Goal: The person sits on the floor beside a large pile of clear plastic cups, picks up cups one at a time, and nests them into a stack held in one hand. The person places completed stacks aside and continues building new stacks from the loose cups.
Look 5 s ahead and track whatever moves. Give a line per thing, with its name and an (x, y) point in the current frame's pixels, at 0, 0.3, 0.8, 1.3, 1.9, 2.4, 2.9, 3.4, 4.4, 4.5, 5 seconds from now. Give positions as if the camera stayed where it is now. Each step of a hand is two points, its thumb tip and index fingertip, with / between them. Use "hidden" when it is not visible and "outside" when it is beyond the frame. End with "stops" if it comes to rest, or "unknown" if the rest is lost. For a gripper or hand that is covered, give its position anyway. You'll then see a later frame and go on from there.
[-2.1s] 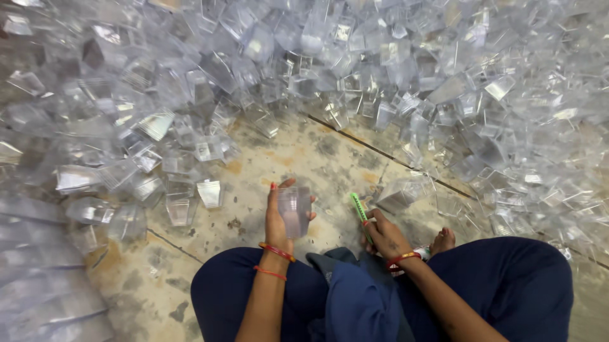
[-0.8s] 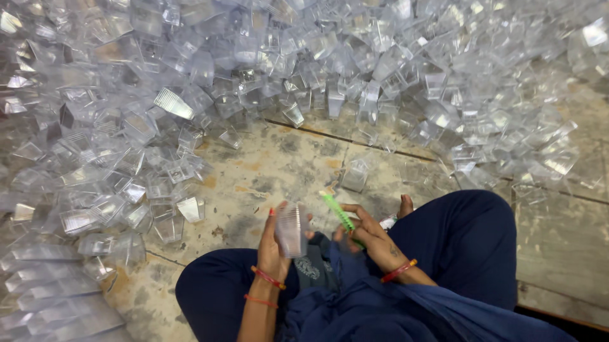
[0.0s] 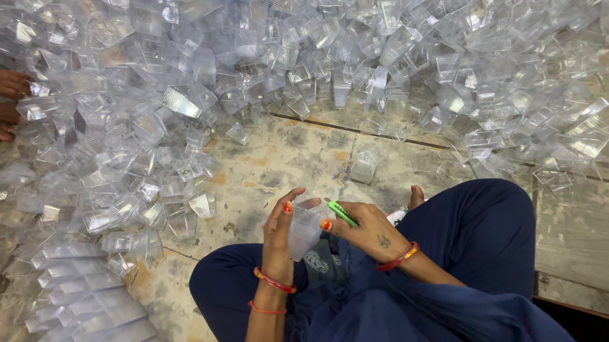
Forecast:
stack of nested clear plastic cups: (304, 231) (300, 230) (303, 224) (305, 217) (303, 220) (300, 216) (299, 216) (276, 230) (263, 182) (264, 182) (274, 182)
green utility knife: (344, 214) (338, 217) (343, 222) (343, 211) (341, 215) (339, 221) (338, 223) (341, 201) (274, 183) stops
clear plastic cup: (299, 106) (299, 106) (299, 106) (299, 106) (299, 106) (299, 106) (299, 106) (299, 106) (299, 106) (298, 107) (301, 126)
left hand: (286, 204)/(301, 189) (284, 208)/(296, 189) (298, 213)/(295, 183) (300, 213)/(295, 194) (316, 223)/(297, 198) (320, 224)/(293, 197) (323, 220)/(290, 199) (260, 216)/(261, 209) (242, 172)/(254, 170) (245, 170)/(255, 167) (264, 161)/(268, 166)
right hand: (325, 224)/(335, 224) (317, 234)/(348, 233) (324, 227)/(346, 239) (322, 231)/(347, 225) (322, 234)/(335, 226) (321, 226)/(341, 234) (323, 226)/(339, 236) (347, 205)/(334, 198) (300, 153)/(306, 131) (289, 125)/(288, 101) (294, 124)/(303, 123)

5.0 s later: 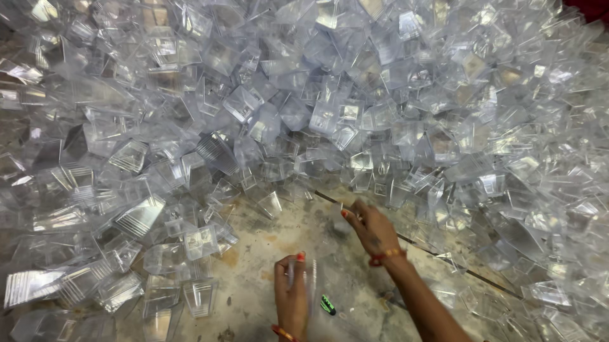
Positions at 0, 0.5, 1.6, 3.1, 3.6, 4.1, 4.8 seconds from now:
stack of nested clear plastic cups: (304, 283) (311, 273) (309, 280) (285, 294) outside outside (312, 324)
clear plastic cup: (344, 215) (319, 260) hidden hidden hidden hidden hidden
clear plastic cup: hidden hidden hidden (389, 319) outside outside hidden
left hand: (300, 253)/(297, 256) (337, 267)/(313, 237) (309, 258)/(302, 246) (275, 268)/(269, 256) (299, 319)/(290, 295) outside (316, 300)/(297, 273)
right hand: (344, 216)/(352, 215) (329, 250)/(327, 259) (301, 194)/(300, 187) (405, 309)/(389, 296) outside outside (343, 216)/(321, 232)

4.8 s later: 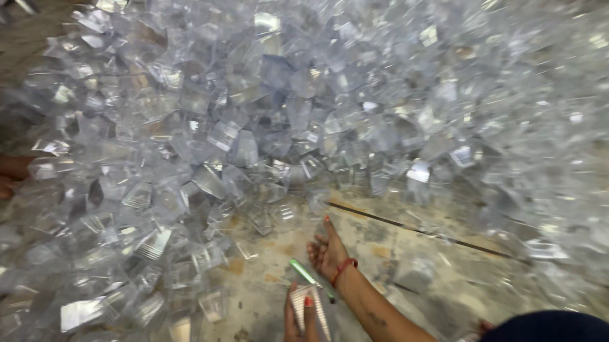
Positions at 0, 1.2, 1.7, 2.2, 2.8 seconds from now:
stack of nested clear plastic cups: (310, 312) (321, 319) (342, 334) outside outside
clear plastic cup: hidden (314, 221) (341, 294) hidden hidden
left hand: (310, 289)/(292, 270) (313, 294)/(300, 279) (317, 306)/(329, 277) (320, 315)/(338, 289) outside
right hand: (326, 212)/(311, 230) (318, 230)/(319, 217) (357, 279)/(336, 282) (364, 303)/(346, 287) (395, 318)/(384, 309)

